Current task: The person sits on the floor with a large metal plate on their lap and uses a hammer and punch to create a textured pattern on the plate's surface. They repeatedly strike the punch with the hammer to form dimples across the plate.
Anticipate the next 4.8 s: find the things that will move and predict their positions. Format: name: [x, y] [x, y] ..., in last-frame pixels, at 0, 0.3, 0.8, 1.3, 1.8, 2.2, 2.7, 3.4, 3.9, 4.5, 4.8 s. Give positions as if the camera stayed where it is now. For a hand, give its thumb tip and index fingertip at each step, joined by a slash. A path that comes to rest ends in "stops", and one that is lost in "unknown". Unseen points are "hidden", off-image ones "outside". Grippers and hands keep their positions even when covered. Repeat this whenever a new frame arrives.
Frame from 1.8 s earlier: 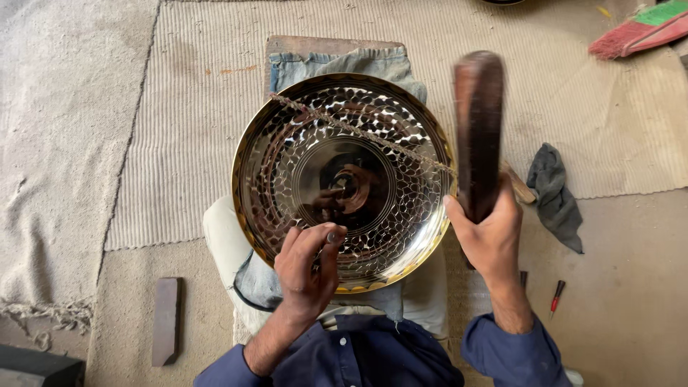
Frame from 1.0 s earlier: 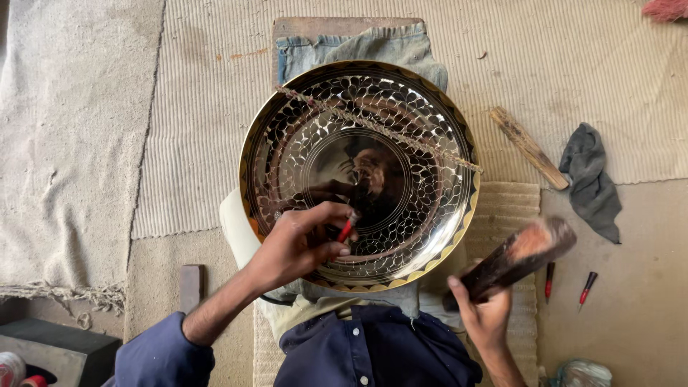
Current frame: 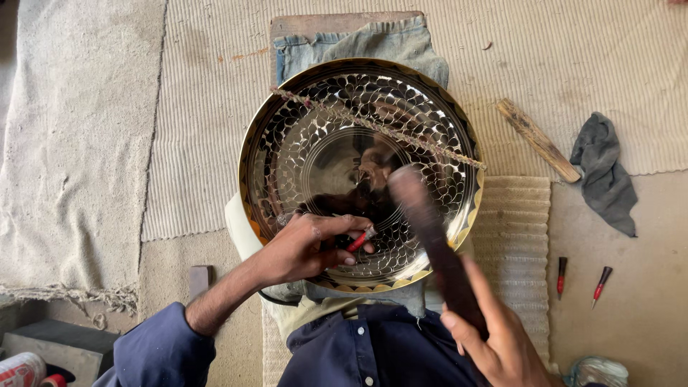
dark wooden mallet stick: [445, 267] [448, 255] [415, 254] [418, 261] [447, 254] [474, 243] [470, 241] [459, 249] [462, 243] [428, 252] [441, 256]
right hand: [451, 316]/[470, 254] [443, 308]/[462, 247] [445, 303]/[458, 244] [438, 311]/[449, 250] [458, 309]/[471, 252] [469, 297]/[483, 227] [455, 304]/[456, 236] [463, 297]/[475, 231] [461, 296]/[475, 236] [453, 300]/[459, 239] [458, 299]/[469, 235]

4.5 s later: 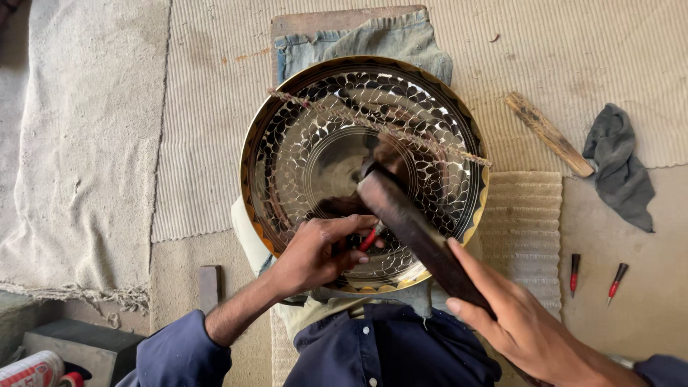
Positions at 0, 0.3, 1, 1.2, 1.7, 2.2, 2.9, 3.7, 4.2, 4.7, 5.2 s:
dark wooden mallet stick: [432, 249] [446, 253] [441, 253] [430, 251] [444, 254] [452, 247] [451, 248] [455, 249] [426, 253] [503, 245] [528, 241]
red-handled metal punch: [371, 238] [371, 239] [370, 237] [370, 237] [370, 238] [371, 241] [372, 241] [369, 235] [368, 241] [377, 234] [360, 225]
left hand: [368, 259]/[381, 218] [365, 259]/[381, 218] [367, 259]/[382, 218] [366, 257]/[382, 218] [367, 258]/[382, 219] [366, 260]/[383, 223] [365, 259]/[383, 223] [365, 256]/[382, 220] [363, 255]/[380, 222] [370, 255]/[386, 218] [362, 245]/[360, 215]
right hand: [459, 298]/[464, 236] [464, 297]/[474, 232] [456, 299]/[461, 237] [459, 300]/[464, 238] [463, 296]/[472, 231] [453, 304]/[454, 241] [460, 300]/[467, 238] [468, 302]/[482, 242] [459, 311]/[468, 248] [458, 282]/[486, 260] [486, 284]/[514, 257]

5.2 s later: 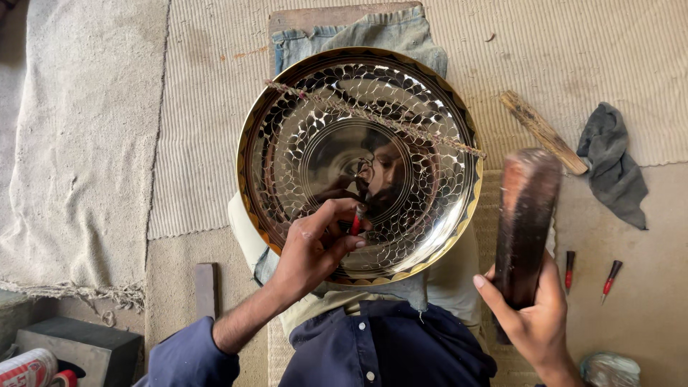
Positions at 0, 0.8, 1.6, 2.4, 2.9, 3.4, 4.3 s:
dark wooden mallet stick: [523, 239] [464, 201] [441, 219] [444, 217] [448, 204] [452, 206] [458, 201]
right hand: [482, 282]/[510, 255] [476, 253]/[471, 193] [484, 254]/[475, 196] [486, 250]/[472, 189] [498, 253]/[472, 188] [497, 255]/[478, 186] [502, 259]/[468, 193]

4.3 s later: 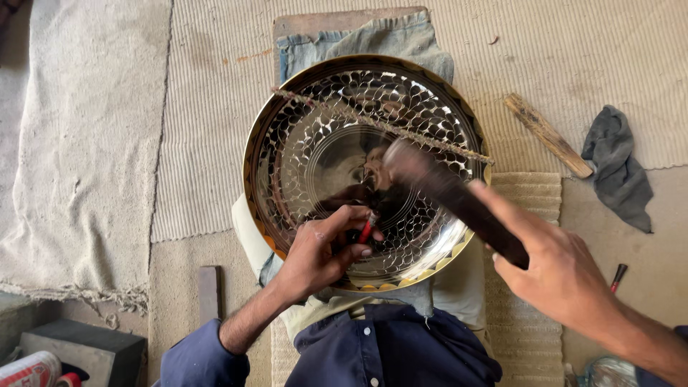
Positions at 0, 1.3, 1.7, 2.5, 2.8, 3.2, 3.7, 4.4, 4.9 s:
dark wooden mallet stick: [460, 202] [473, 196] [511, 184] [448, 207] [463, 211] [514, 251] [598, 272] [456, 235] [476, 224]
red-handled metal punch: [368, 230] [369, 232] [365, 231] [367, 230] [352, 216] [370, 219] [378, 229] stops
left hand: [368, 250]/[372, 216] [368, 252]/[371, 220] [366, 249]/[370, 217] [367, 247]/[371, 219] [359, 232]/[362, 206] [372, 240]/[376, 203] [373, 248]/[387, 214] [376, 249]/[391, 217] [378, 251]/[393, 218]
right hand: [504, 260]/[470, 195] [496, 258]/[487, 193] [498, 245]/[524, 177] [482, 247]/[464, 191] [479, 256]/[492, 202] [463, 275]/[486, 262] [512, 284]/[590, 250] [488, 271]/[493, 217] [491, 264]/[497, 211]

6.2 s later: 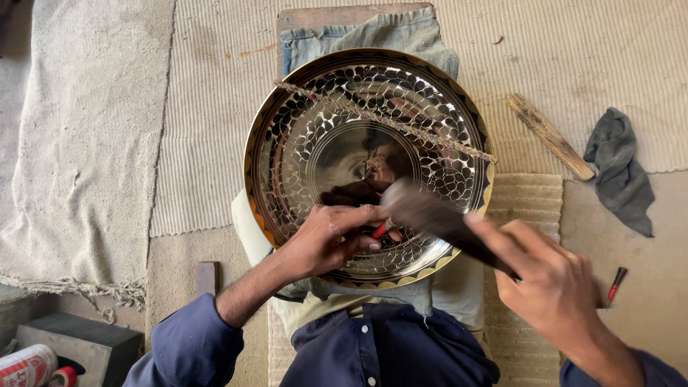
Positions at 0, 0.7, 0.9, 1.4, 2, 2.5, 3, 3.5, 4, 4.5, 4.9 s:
dark wooden mallet stick: [451, 227] [459, 230] [454, 231] [461, 231] [529, 256] [467, 255] [478, 240] [491, 232] [480, 241] [441, 248] [453, 244]
right hand: [491, 262]/[484, 204] [492, 262]/[496, 207] [484, 265]/[486, 206] [477, 268]/[488, 218] [495, 303]/[507, 267] [467, 289]/[485, 221] [458, 295]/[462, 226] [473, 282]/[491, 219] [471, 291]/[486, 225] [467, 302]/[472, 235] [481, 290]/[499, 224]

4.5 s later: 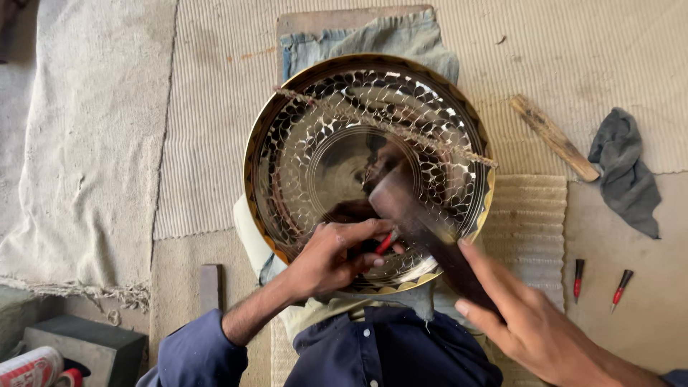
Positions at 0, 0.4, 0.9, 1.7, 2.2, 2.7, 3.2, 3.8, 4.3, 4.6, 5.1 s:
dark wooden mallet stick: [441, 252] [453, 247] [449, 250] [603, 281] [465, 255] [597, 243] [518, 226] [479, 239] [500, 234] [531, 228] [466, 246]
left hand: [384, 261]/[397, 222] [384, 261]/[396, 218] [384, 256]/[395, 218] [389, 268]/[408, 235] stops
right hand: [468, 306]/[472, 238] [482, 294]/[499, 227] [473, 299]/[489, 232] [514, 294]/[586, 267] [486, 299]/[504, 248] [508, 290]/[556, 252] [493, 291]/[514, 232] [495, 290]/[514, 230] [494, 292]/[508, 234] [500, 289]/[521, 227] [497, 296]/[501, 227]

